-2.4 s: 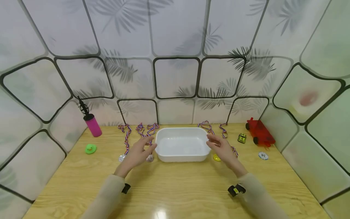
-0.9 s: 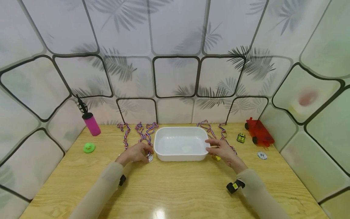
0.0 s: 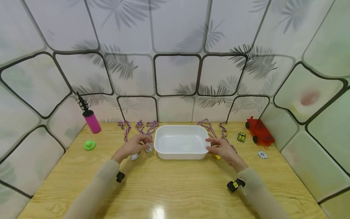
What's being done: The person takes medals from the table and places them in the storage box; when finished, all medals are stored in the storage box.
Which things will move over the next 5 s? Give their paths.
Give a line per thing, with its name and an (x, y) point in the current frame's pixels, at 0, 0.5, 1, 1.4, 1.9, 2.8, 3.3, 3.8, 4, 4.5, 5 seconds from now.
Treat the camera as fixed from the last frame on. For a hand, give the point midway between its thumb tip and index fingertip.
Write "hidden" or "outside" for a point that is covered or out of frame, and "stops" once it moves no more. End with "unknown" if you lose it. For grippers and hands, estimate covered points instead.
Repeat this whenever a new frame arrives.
silver medal with striped ribbon: (148, 148) (149, 137) (150, 126) (150, 121) (148, 109) (149, 89) (155, 87) (164, 104) (169, 111) (179, 121) (188, 127)
left hand: (152, 144) (151, 133) (150, 122) (150, 118) (149, 106) (149, 87) (155, 86) (165, 102) (170, 110) (181, 120) (188, 127)

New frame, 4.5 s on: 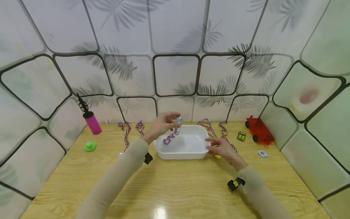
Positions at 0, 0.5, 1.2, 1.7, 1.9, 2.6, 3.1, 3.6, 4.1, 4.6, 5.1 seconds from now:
silver medal with striped ribbon: (179, 121) (187, 126) (194, 133) (196, 140) (198, 143) stops
left hand: (180, 120) (188, 127) (194, 132) (196, 140) (197, 142) (198, 143) (194, 140) (186, 138) (167, 135) (151, 141) (138, 149)

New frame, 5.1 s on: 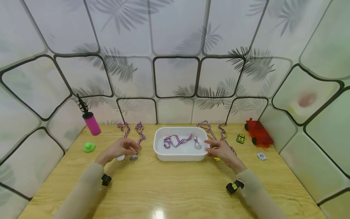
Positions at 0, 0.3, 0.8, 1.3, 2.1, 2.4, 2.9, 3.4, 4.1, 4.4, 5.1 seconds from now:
silver medal with striped ribbon: (133, 158) (133, 158) (134, 157) (136, 158) (138, 158) (140, 154) (140, 142) (138, 131) (135, 112) (138, 106) (153, 97)
left hand: (137, 150) (135, 153) (135, 158) (139, 159) (141, 160) (143, 154) (143, 139) (142, 129) (139, 109) (142, 103) (158, 95)

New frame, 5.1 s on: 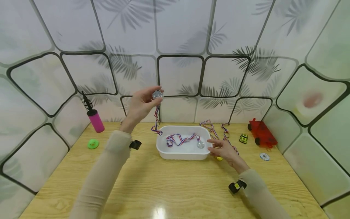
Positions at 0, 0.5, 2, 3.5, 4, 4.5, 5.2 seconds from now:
silver medal with striped ribbon: (157, 96) (167, 106) (180, 124) (189, 139) (191, 144) stops
left hand: (162, 94) (171, 104) (183, 122) (190, 138) (191, 144) stops

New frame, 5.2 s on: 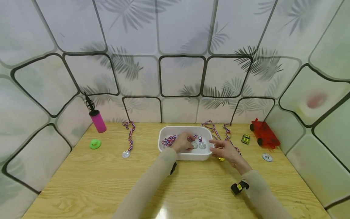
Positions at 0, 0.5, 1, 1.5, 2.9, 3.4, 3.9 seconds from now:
left hand: (194, 145) (193, 145) (190, 141) (179, 137) (134, 143) (128, 150) (128, 152)

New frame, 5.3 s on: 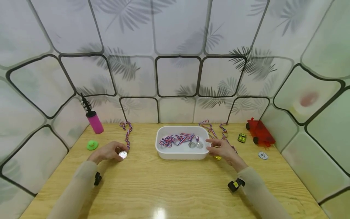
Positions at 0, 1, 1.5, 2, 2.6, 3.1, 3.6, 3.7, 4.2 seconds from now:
silver medal with striped ribbon: (123, 155) (129, 135) (134, 123) (138, 113) (144, 104) (153, 99) (162, 105) (161, 106) (166, 114)
left hand: (126, 156) (133, 135) (138, 122) (141, 112) (148, 103) (157, 98) (165, 105) (165, 105) (170, 113)

